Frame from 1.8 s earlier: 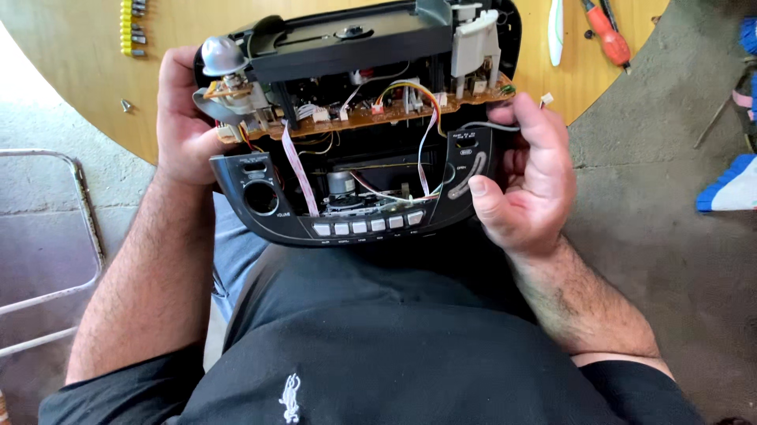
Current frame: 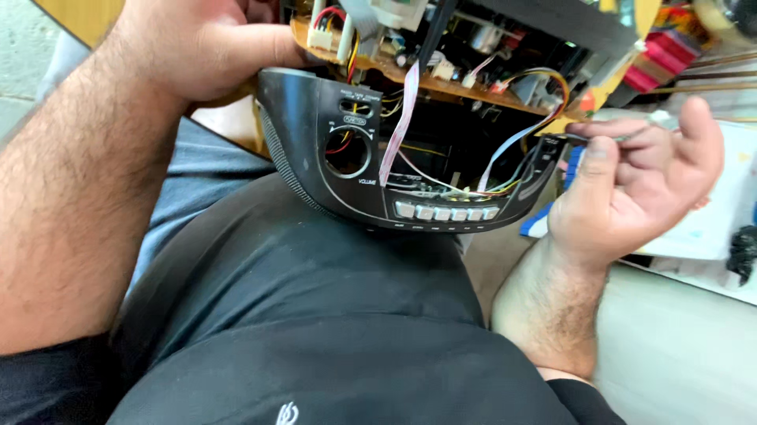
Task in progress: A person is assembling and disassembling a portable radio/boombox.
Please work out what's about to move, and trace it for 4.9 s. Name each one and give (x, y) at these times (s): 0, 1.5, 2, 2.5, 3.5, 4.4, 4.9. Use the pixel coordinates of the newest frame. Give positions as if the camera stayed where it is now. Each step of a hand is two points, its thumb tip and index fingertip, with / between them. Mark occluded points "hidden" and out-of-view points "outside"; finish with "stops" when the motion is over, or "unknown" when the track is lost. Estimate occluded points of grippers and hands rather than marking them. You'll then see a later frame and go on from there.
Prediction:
black portable boombox with open casing: hidden (423, 101) (424, 95) (424, 100) (402, 119) (401, 117) (420, 105)
gray cable with white connector: (580, 138) (526, 141) (519, 140) (527, 148) (560, 153) (551, 140) hidden
multicolored wire bundle with white connector: hidden (539, 93) (538, 87) (528, 97) (508, 115) (513, 116) (536, 92)
right hand: (611, 138)/(681, 116) (538, 139)/(548, 147) (549, 143)/(539, 128) (545, 149)/(544, 139) (559, 152)/(571, 161) (557, 140)/(568, 142) (559, 131)/(583, 124)

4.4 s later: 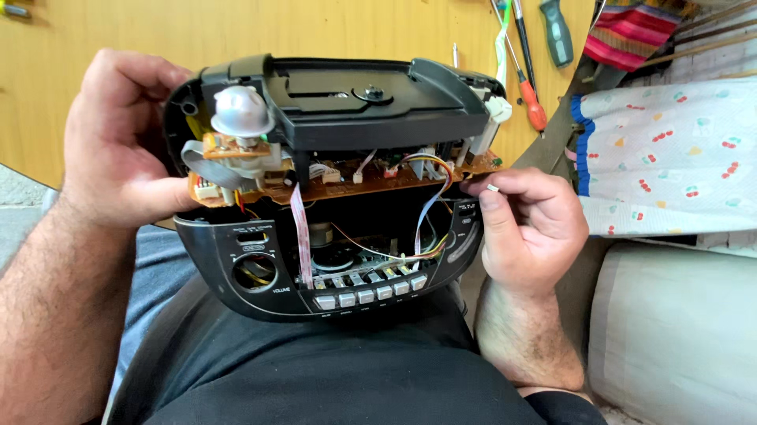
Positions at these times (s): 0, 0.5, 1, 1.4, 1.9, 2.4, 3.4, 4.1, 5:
black portable boombox with open casing: (341, 191) (339, 191) (322, 199) (321, 198) (325, 200) stops
multicolored wire bundle with white connector: (445, 169) (438, 162) hidden hidden hidden (395, 161) hidden hidden (422, 184)
left hand: (222, 190)/(176, 87) (228, 194)/(177, 98) (244, 188)/(185, 112) (248, 194)/(185, 114) (252, 194)/(184, 113) (255, 196)/(191, 114) (257, 200)/(192, 115) (253, 197)/(187, 117) (253, 193)/(197, 115)
right hand: (487, 188)/(500, 186) (476, 187)/(494, 178) (456, 166)/(450, 198) (461, 171)/(425, 171) (460, 166)/(435, 183) (399, 206)/(430, 177) (410, 186)/(428, 161) (404, 146)/(390, 158) (435, 154)/(427, 162)

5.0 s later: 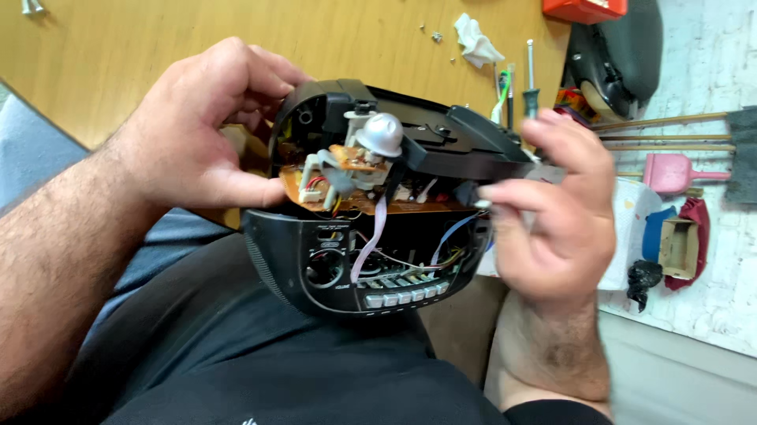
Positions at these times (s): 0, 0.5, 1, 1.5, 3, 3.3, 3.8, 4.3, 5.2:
black portable boombox with open casing: (381, 207) (372, 203) (364, 201) (365, 200) (379, 193) (386, 193) (363, 194) (359, 198) (358, 199)
gray cable with white connector: hidden hidden hidden hidden hidden hidden (484, 253) (489, 224) (508, 243)
multicolored wire bundle with white connector: (479, 210) (520, 229) (523, 238) (519, 240) (489, 236) (497, 241) (435, 208) stops
left hand: (300, 185)/(277, 96) (284, 189)/(265, 87) (276, 193)/(257, 85) (273, 185)/(258, 81) (251, 177)/(226, 68) (267, 181)/(240, 79) (269, 182)/(245, 82) (266, 186)/(245, 87) (262, 192)/(247, 89)
right hand: (499, 188)/(487, 193) (560, 266)/(555, 266) (556, 279)/(560, 275) (544, 301)/(547, 295) (473, 222)/(490, 230) (477, 223)/(476, 211) (467, 268)/(474, 263) (461, 230)/(487, 211) (545, 271)/(546, 268)

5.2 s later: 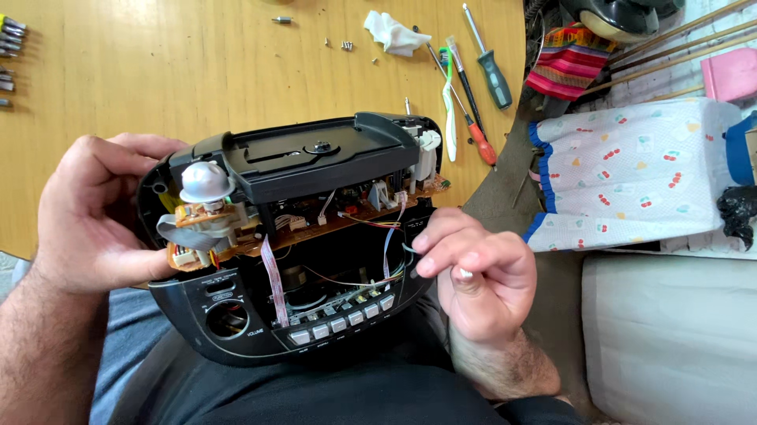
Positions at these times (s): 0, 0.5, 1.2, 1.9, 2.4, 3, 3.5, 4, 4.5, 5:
black portable boombox with open casing: (296, 236) (304, 236) (309, 236) (304, 240) (301, 235) (303, 231) (305, 231) (303, 226) (305, 220) (310, 224)
gray cable with white connector: (414, 253) (385, 267) (401, 272) (413, 243) (417, 247) (422, 251) (417, 268) (402, 237) (421, 243) (413, 248)
multicolored wire bundle with white connector: (378, 223) (372, 224) (378, 227) (379, 222) (360, 220) (415, 237) (404, 249) (397, 231) (417, 223) (424, 228)
left hand: (191, 260)/(148, 175) (198, 256)/(151, 176) (211, 259)/(157, 176) (211, 261)/(157, 173) (206, 254)/(154, 176) (212, 245)/(155, 176) (208, 252)/(159, 172) (208, 242)/(148, 167) (200, 236)/(140, 136) (186, 253)/(165, 141)
right hand: (460, 273)/(462, 268) (414, 296)/(406, 284) (464, 278)/(475, 263) (446, 272)/(464, 260) (383, 213)/(375, 215) (471, 260)/(470, 252) (457, 318)/(451, 296) (416, 225)/(429, 225) (448, 226)/(428, 210) (451, 235)/(416, 219)

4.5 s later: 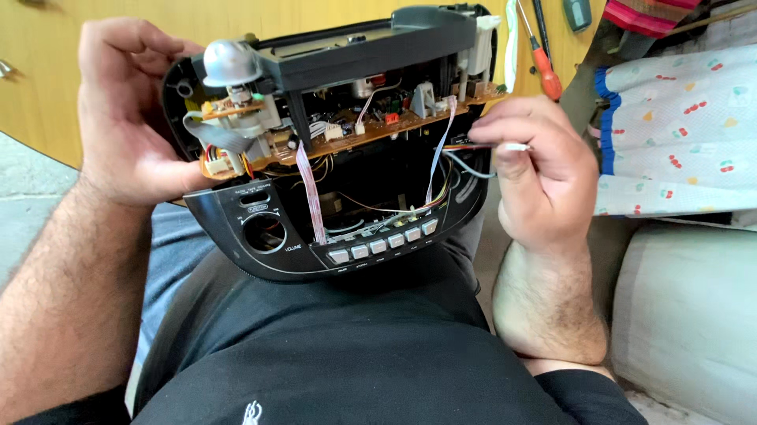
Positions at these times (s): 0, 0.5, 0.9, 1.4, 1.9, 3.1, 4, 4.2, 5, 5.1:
black portable boombox with open casing: (341, 144) (346, 150) (353, 158) (341, 135) (343, 135) (346, 153) (344, 153) (341, 152) (338, 155) (335, 155)
gray cable with white connector: (471, 170) (460, 178) (424, 177) hidden hidden (444, 160) (470, 152) (478, 149) (478, 131) (471, 122)
multicolored wire bundle with white connector: (467, 146) (474, 155) (405, 153) (374, 124) (393, 144) (444, 125) (504, 119) (514, 119) (474, 139) (475, 139)
left hand: (234, 164)/(165, 51) (221, 181)/(191, 56) (227, 212)/(172, 92) (231, 205)/(139, 100) (219, 176)/(158, 33) (231, 179)/(177, 60) (232, 171)/(191, 63) (235, 172)/(191, 49) (230, 178)/(190, 68) (229, 180)/(189, 69)
right hand: (507, 145)/(479, 134) (508, 159)/(464, 147) (444, 265)/(480, 114) (439, 209)/(451, 94) (434, 167)/(427, 146) (463, 148)/(459, 152) (469, 157)/(486, 148) (495, 155)/(492, 151) (538, 113)/(532, 103) (530, 118)/(527, 105)

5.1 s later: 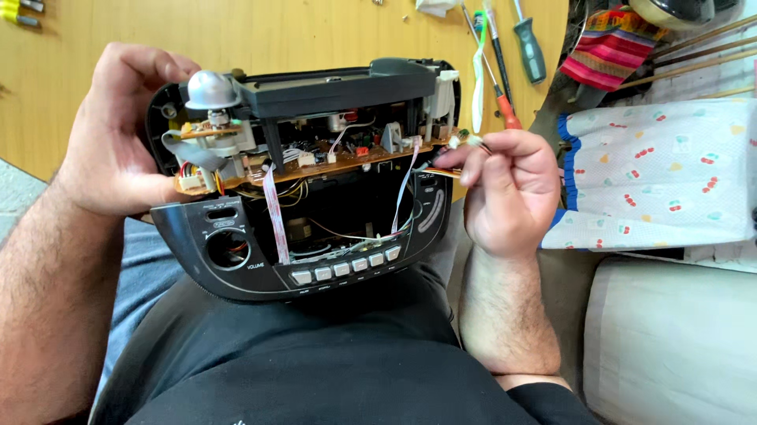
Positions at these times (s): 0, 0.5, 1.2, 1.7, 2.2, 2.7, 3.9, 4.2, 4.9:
black portable boombox with open casing: (310, 175) (311, 179) (305, 181) (300, 186) stops
gray cable with white connector: (440, 156) (427, 152) (386, 137) hidden hidden hidden hidden hidden (381, 134)
multicolored wire bundle with white connector: (444, 172) (437, 167) (416, 173) (405, 183) (398, 179) (399, 179) (394, 188) (392, 189) (389, 194)
left hand: (199, 189)/(172, 79) (199, 186)/(172, 81) (218, 187)/(183, 89) (225, 185)/(189, 94) stops
right hand: (493, 157)/(491, 145) (471, 157)/(469, 150) (403, 116)/(376, 133) (393, 134)/(379, 144) (396, 125)/(363, 142) (380, 126)/(369, 142) (375, 157)/(370, 144) (376, 162)/(366, 155) (367, 153)/(375, 148)

